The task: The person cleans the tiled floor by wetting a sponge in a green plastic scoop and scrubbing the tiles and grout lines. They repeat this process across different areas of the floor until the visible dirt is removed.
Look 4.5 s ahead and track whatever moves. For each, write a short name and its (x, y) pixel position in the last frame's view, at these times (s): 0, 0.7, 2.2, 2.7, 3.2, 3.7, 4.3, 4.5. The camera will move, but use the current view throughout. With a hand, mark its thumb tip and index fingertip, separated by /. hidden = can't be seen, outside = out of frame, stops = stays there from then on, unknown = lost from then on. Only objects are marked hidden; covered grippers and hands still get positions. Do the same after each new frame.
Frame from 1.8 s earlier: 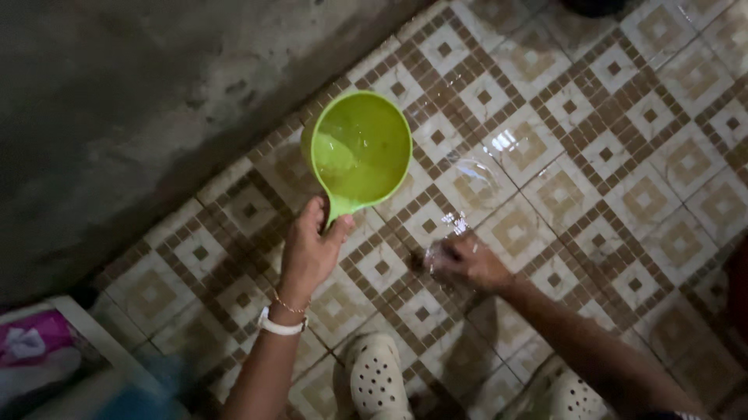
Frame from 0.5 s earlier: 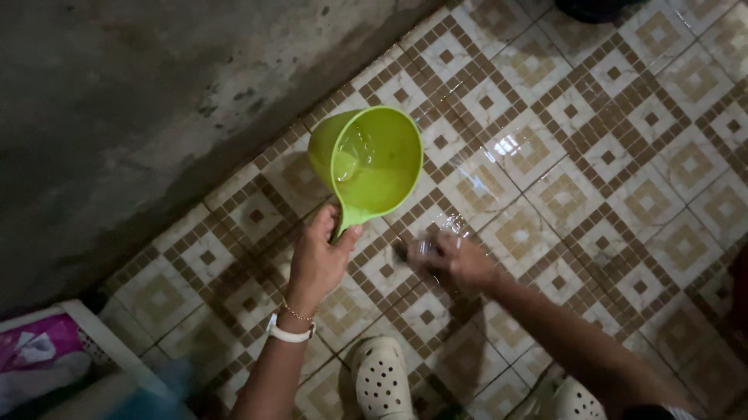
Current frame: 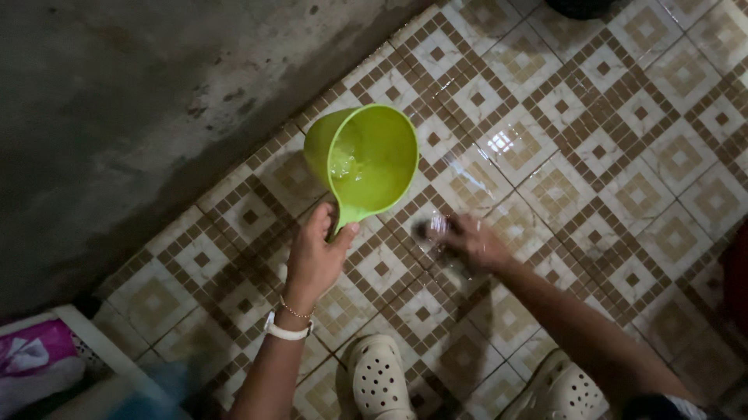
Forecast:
small dark scrubbing sponge: (431, 230) (418, 275) (437, 252) (413, 220) (430, 184) (411, 211) (398, 243) (417, 251)
right hand: (438, 240)/(433, 225) (427, 271)/(428, 247) (445, 262)/(439, 241) (438, 259)/(420, 234) (422, 198)/(424, 184) (413, 224)/(388, 213) (414, 265)/(403, 244) (430, 268)/(414, 254)

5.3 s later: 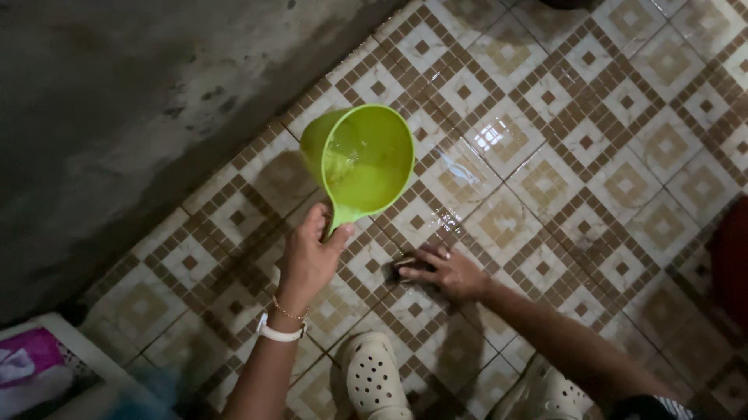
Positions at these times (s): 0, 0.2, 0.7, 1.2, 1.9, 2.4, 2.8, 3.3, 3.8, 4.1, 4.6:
green plastic scoop: (360, 160) (360, 160) (354, 158) (371, 149) (370, 161) (369, 168) (367, 165) (365, 165) (355, 165) stops
small dark scrubbing sponge: (404, 270) (421, 181) (454, 128) (425, 187) (445, 139) (458, 131) (471, 145) (477, 154) (453, 169) (467, 163) (465, 143)
left hand: (350, 226)/(341, 221) (350, 225)/(340, 217) (346, 222)/(333, 211) (362, 216)/(347, 206) (360, 224)/(349, 216) (359, 229)/(348, 224) (357, 228)/(346, 222) (352, 226)/(343, 223) (347, 227)/(337, 221) (351, 229)/(340, 224) (349, 230)/(341, 226)
right hand: (423, 283)/(398, 272) (418, 211)/(409, 180) (443, 149)/(454, 126) (427, 181)/(435, 176) (442, 164)/(439, 141) (447, 167)/(458, 132) (466, 155)/(471, 138) (466, 172)/(477, 147) (454, 176)/(461, 185) (467, 180)/(475, 167) (461, 159)/(469, 150)

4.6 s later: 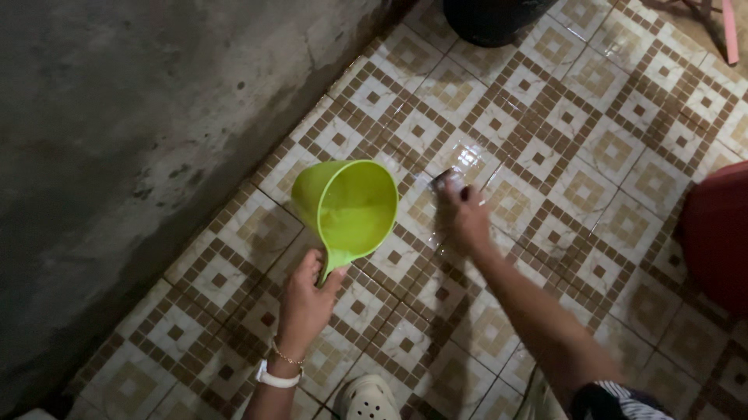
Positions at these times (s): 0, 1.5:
green plastic scoop: (347, 209) (373, 173)
small dark scrubbing sponge: (448, 183) (407, 213)
left hand: (342, 268)/(334, 264) (355, 245)/(349, 221)
right hand: (445, 197)/(452, 189) (401, 234)/(391, 215)

